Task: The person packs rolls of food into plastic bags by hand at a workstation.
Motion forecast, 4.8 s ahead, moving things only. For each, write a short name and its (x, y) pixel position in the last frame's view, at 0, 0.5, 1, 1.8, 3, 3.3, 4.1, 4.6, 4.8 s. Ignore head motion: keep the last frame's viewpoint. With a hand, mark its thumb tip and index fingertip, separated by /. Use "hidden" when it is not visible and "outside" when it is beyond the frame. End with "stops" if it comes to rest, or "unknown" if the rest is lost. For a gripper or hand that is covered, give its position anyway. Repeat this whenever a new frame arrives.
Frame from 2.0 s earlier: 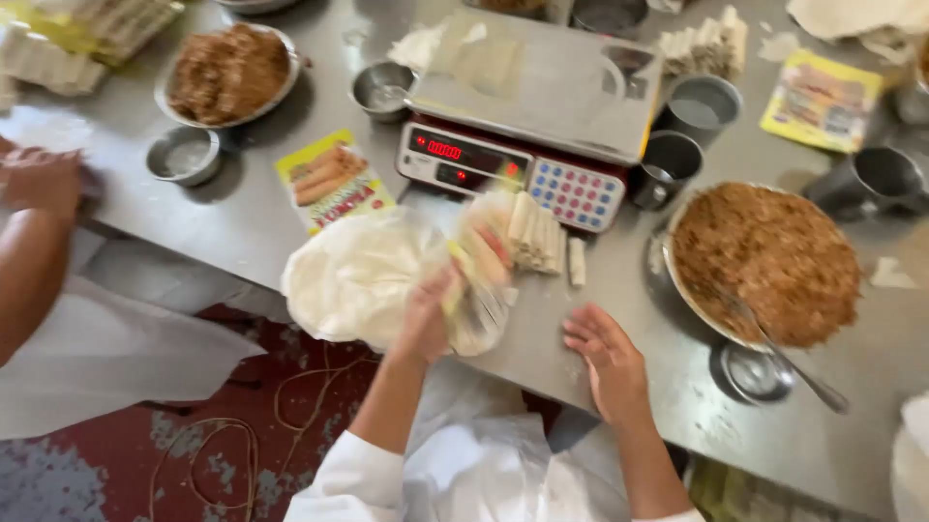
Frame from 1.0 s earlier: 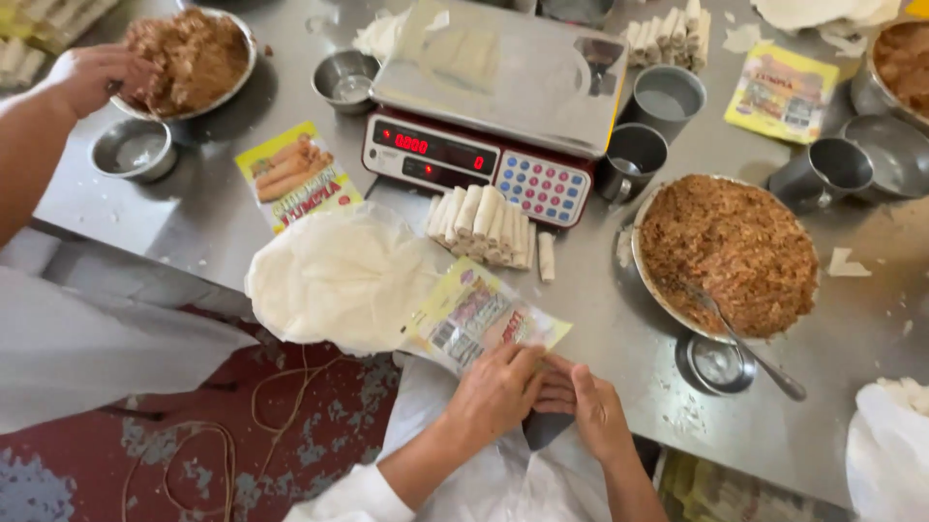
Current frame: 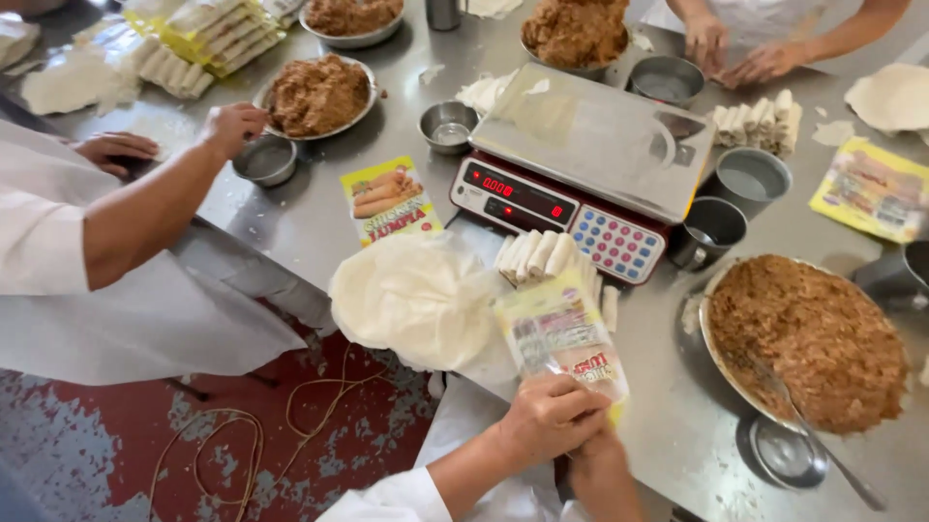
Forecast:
yellow and clear chicken lumpia bag: (560, 345) (568, 357) (621, 387) (564, 388) stops
bunch of white lumpia rolls: hidden hidden hidden hidden (614, 321) (603, 321) (521, 327) (523, 308) (523, 312)
left hand: (601, 399)/(599, 403) (627, 441)/(607, 454) (642, 513)/(649, 500) (563, 267)/(548, 238) (625, 346)/(607, 312) (613, 341)/(602, 313) (517, 284)/(515, 263) (523, 270)/(517, 252) (520, 273)/(516, 260)
right hand: (568, 436)/(561, 412) (599, 414)/(602, 363) (631, 351)/(625, 319) (608, 310)/(620, 304) (627, 348)/(643, 333) (600, 351)/(623, 329) (588, 268)/(583, 258) (539, 311)/(540, 297) (566, 281)/(566, 271)

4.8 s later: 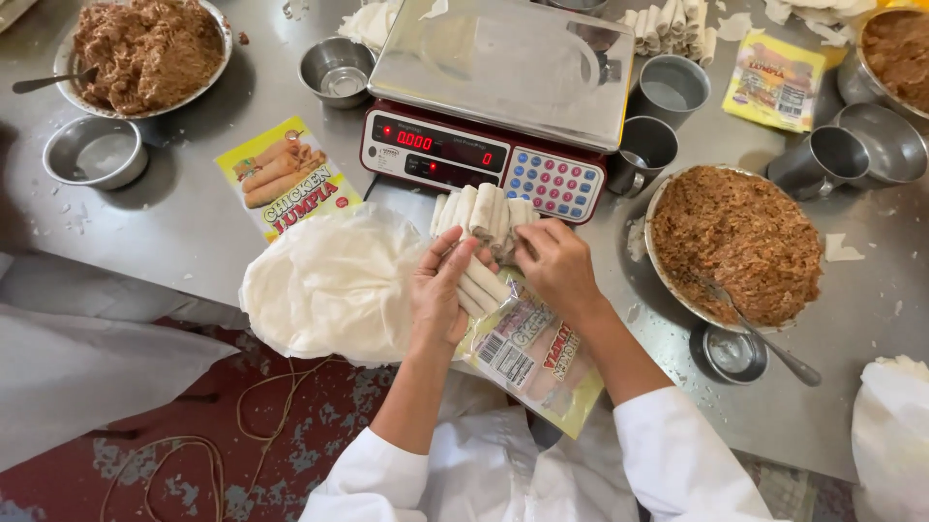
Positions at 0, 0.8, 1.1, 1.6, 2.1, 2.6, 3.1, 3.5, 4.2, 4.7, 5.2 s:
yellow and clear chicken lumpia bag: (534, 357) (534, 357) (534, 357) (534, 357) (534, 357) (534, 357) (534, 357) (534, 357) (548, 338) (589, 331) (584, 339)
bunch of white lumpia rolls: (479, 286) (498, 296) (499, 299) (519, 300) (525, 302) (537, 307) (562, 318) (646, 363) (603, 407) (600, 386) (563, 338)
left hand: (467, 245)/(459, 229) (509, 260)/(491, 235) (502, 263)/(487, 244) (531, 273)/(514, 249) (539, 276)/(525, 241) (544, 277)/(530, 246) (582, 306)/(560, 257) (644, 336)/(606, 271) (571, 389)/(581, 378) (612, 396)/(616, 394) (641, 418)/(625, 425)
right hand: (517, 242)/(515, 231) (516, 302)/(516, 278) (537, 229)/(531, 229) (541, 302)/(557, 276) (530, 321)/(548, 283) (534, 327)/(563, 288) (541, 350)/(592, 306) (628, 391)/(681, 352) (614, 430)/(619, 378) (593, 422)/(610, 376) (628, 394)/(578, 329)

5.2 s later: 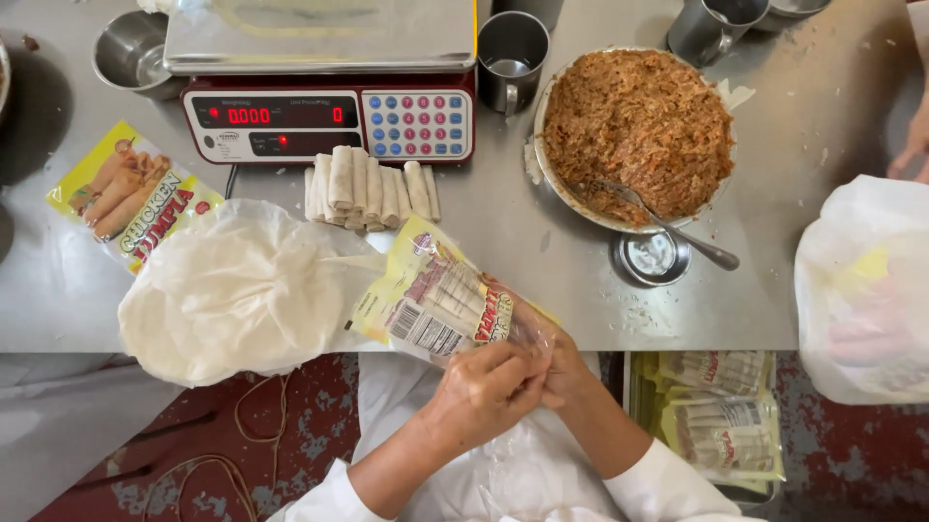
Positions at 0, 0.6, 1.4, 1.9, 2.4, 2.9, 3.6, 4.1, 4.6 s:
yellow and clear chicken lumpia bag: (450, 302) (480, 259) (480, 280) (500, 307) (383, 349) (314, 329) (469, 263) (531, 289) (498, 309)
bunch of white lumpia rolls: (453, 297) (481, 255) (476, 268) (478, 288) (328, 345) (268, 344) (424, 268) (487, 278) (476, 290)
single white lumpia roll: (431, 193) (431, 193) (431, 193) (431, 193) (431, 193) (466, 217) (657, 261) (607, 288) hidden
left hand: (544, 362)/(528, 374) (489, 345)/(486, 342) (520, 370)/(501, 331) (505, 365)/(492, 337) (346, 366)/(325, 316) (277, 359)/(281, 310) (431, 291)/(427, 266) (487, 277)/(486, 275) (463, 292)/(425, 221)
right hand: (521, 342)/(477, 280) (483, 321)/(494, 256) (517, 331)/(482, 304) (491, 398)/(458, 348) (513, 313)/(501, 317) (478, 208)/(464, 183) (656, 272)/(661, 267) (623, 300)/(628, 277) (544, 351)/(541, 302)

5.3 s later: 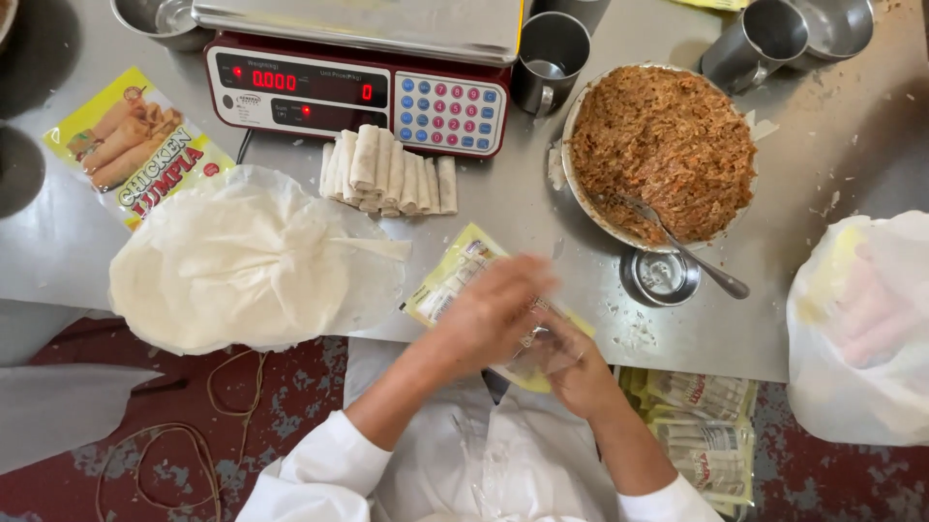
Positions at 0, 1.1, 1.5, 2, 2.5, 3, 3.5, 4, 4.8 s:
yellow and clear chicken lumpia bag: (486, 304) (463, 307) (430, 340) stops
bunch of white lumpia rolls: hidden hidden (327, 167) (340, 200) (383, 231) (442, 228) (457, 240) (457, 240) (425, 277)
left hand: (549, 311)/(552, 289) (398, 186)/(363, 164) (331, 170)/(334, 136) (332, 204)/(330, 185) (375, 232)/(372, 196) (438, 245)/(429, 207) (468, 256)/(440, 211) (477, 256)/(453, 221) (419, 230)/(405, 201)
right hand: (533, 370)/(529, 310) (548, 396)/(530, 386) (375, 188)/(378, 181) (422, 152)/(408, 141) (464, 186)/(475, 133) (457, 218)/(457, 170) (472, 256)/(485, 219) (470, 256)/(477, 238) (461, 204)/(462, 198)

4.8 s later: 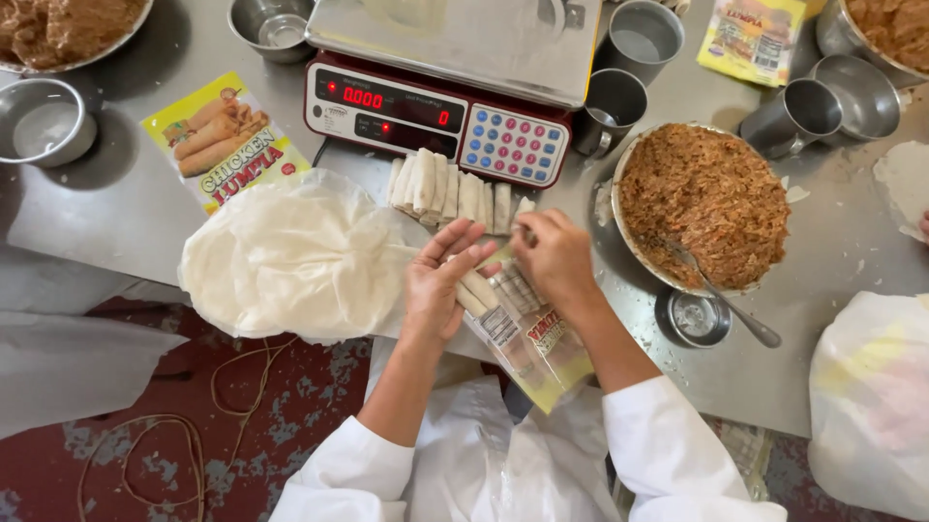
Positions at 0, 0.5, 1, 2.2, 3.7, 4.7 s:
bunch of white lumpia rolls: (476, 293) (486, 280) (460, 277) (438, 277) (509, 284) (525, 296)
left hand: (479, 248)/(466, 221) (486, 240)/(478, 215) (452, 232)/(443, 217) (425, 239)/(413, 225) (521, 261)/(509, 220) (535, 271)/(524, 237)
right hand: (514, 230)/(515, 224) (514, 274)/(508, 260) (508, 204)/(512, 202) (493, 233)/(489, 221) (516, 310)/(537, 264) (565, 320)/(559, 298)

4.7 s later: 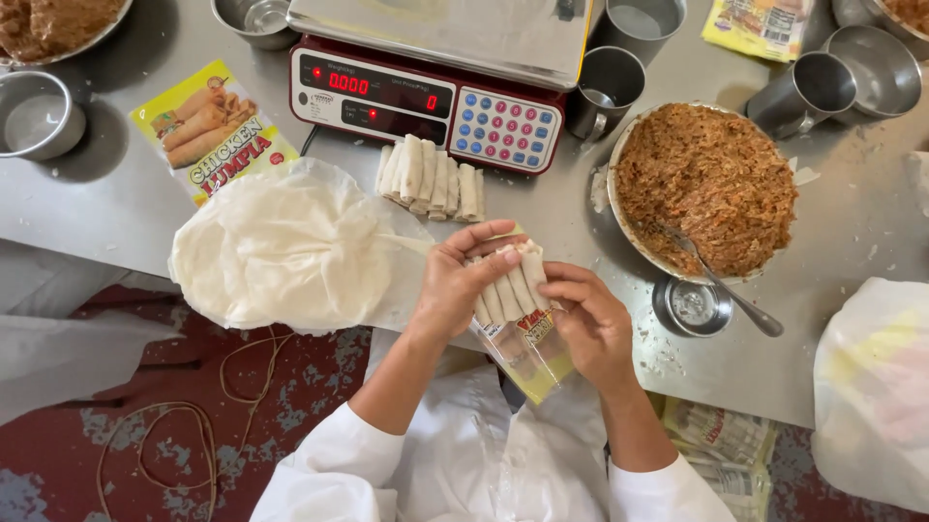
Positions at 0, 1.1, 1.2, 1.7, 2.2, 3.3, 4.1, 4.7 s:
yellow and clear chicken lumpia bag: (525, 345) (525, 345) (525, 345) (527, 312) (522, 315) (524, 321) (530, 325) (524, 319)
bunch of white lumpia rolls: hidden hidden hidden (512, 280) (515, 284) (517, 287) (528, 296) (510, 287)
bunch of white lumpia rolls: (511, 284) (571, 310) (565, 309) (616, 416) (563, 408) (554, 397) (534, 357) (539, 344)
left hand: (520, 259)/(510, 224) (573, 323)/(579, 296) (571, 322)/(577, 280) (498, 284)/(503, 249) (508, 292)/(515, 258) (504, 280)/(512, 255) (511, 293)/(519, 266) (441, 167)/(389, 120)
right hand: (552, 308)/(544, 286) (537, 336)/(587, 302) (540, 335)/(587, 301) (631, 440)/(618, 383) (568, 437)/(573, 381) (563, 427)/(577, 376) (541, 381)/(553, 333) (603, 404)/(601, 364)

